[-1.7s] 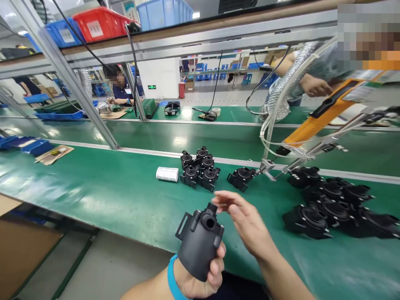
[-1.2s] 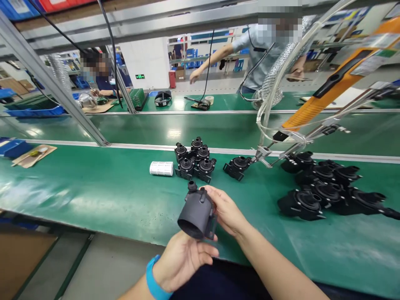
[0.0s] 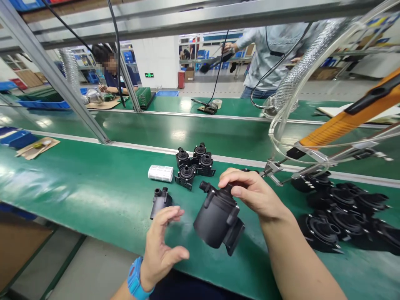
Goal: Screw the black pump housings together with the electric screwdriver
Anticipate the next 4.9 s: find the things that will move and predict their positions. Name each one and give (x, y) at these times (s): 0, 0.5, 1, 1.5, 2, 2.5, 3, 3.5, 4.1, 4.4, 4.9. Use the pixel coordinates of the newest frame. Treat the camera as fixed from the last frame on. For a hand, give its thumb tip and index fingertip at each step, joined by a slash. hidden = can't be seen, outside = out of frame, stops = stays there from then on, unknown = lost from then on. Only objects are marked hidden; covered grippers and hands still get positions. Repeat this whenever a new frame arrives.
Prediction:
black pump housing: (161, 203) (161, 203) (161, 203) (164, 208) (159, 210) (159, 210) (159, 210) (159, 210) (159, 209) (164, 207) (106, 202)
black pump housing: (219, 217) (213, 239) (201, 225) (185, 216) (181, 216) stops
black pump housing: (186, 175) (186, 175) (186, 175) (186, 175) (186, 175) (197, 187) (216, 249) (214, 233) (212, 219) (207, 220) (207, 220)
right hand: (231, 189)/(219, 186) (222, 202)/(214, 202) (206, 200)/(199, 197) (192, 217)/(189, 195) (193, 186)/(195, 176) (212, 173)/(210, 168) (233, 211)/(221, 204) (222, 254)/(221, 209) (217, 216)/(211, 200) (221, 206)/(220, 191) (248, 178)/(248, 175)

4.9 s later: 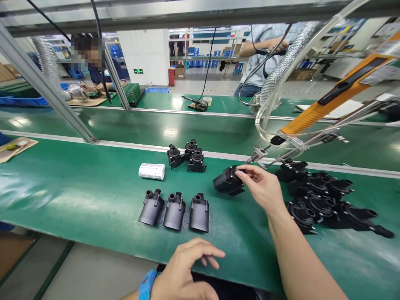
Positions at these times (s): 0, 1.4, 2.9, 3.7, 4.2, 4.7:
black pump housing: (229, 181) (226, 227) (165, 199) (148, 196) stops
black pump housing: (196, 160) (196, 160) (293, 282) (194, 206) (172, 198) (169, 200)
black pump housing: (191, 148) (191, 148) (191, 148) (191, 148) (193, 152) (212, 219)
left hand: (216, 293)/(223, 248) (179, 197)/(175, 182) (176, 219)/(173, 199) (205, 225)/(206, 214) (183, 214)/(184, 205) (193, 230)/(198, 215)
right hand: (236, 171)/(236, 168) (223, 187)/(221, 184) (283, 221)/(270, 220) (200, 181)/(198, 175) (197, 145)/(198, 145) (230, 194)/(219, 187)

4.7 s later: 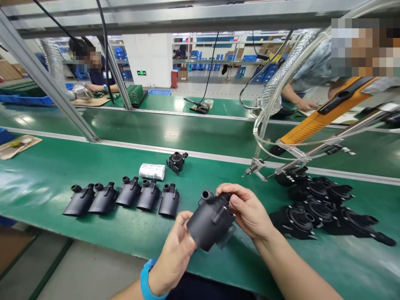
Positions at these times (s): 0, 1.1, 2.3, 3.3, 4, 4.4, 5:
black pump housing: (211, 221) (191, 210) stops
black pump housing: (176, 162) (176, 162) (234, 230) (211, 213) stops
black pump housing: (294, 222) (294, 222) (294, 222) (309, 275) (261, 217) (211, 169) (211, 169)
left hand: (192, 231)/(197, 217) (206, 241)/(206, 217) (217, 246)/(236, 238) (246, 279)/(246, 243) (244, 296)/(257, 274) outside/(254, 272) outside/(251, 270)
right hand: (229, 196)/(218, 189) (177, 158)/(181, 152) (234, 204)/(222, 199) (300, 230)/(285, 211) (254, 192)/(247, 187) (243, 184)/(243, 183) (268, 187)/(273, 185)

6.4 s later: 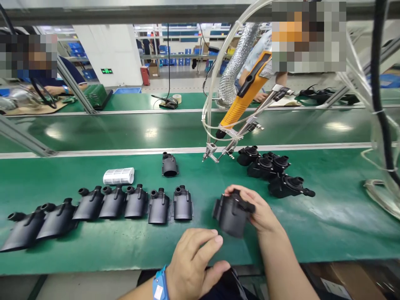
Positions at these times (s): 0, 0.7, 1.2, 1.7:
black pump housing: (233, 213) (185, 171) stops
black pump housing: (260, 167) (260, 167) (261, 168) (227, 232)
left hand: (225, 266)/(224, 240) (225, 279)/(227, 254) (224, 283)/(227, 256) (197, 232)/(215, 219)
right hand: (236, 190)/(224, 191) (191, 180)/(194, 170) (257, 160)/(261, 158) (244, 205)/(235, 201)

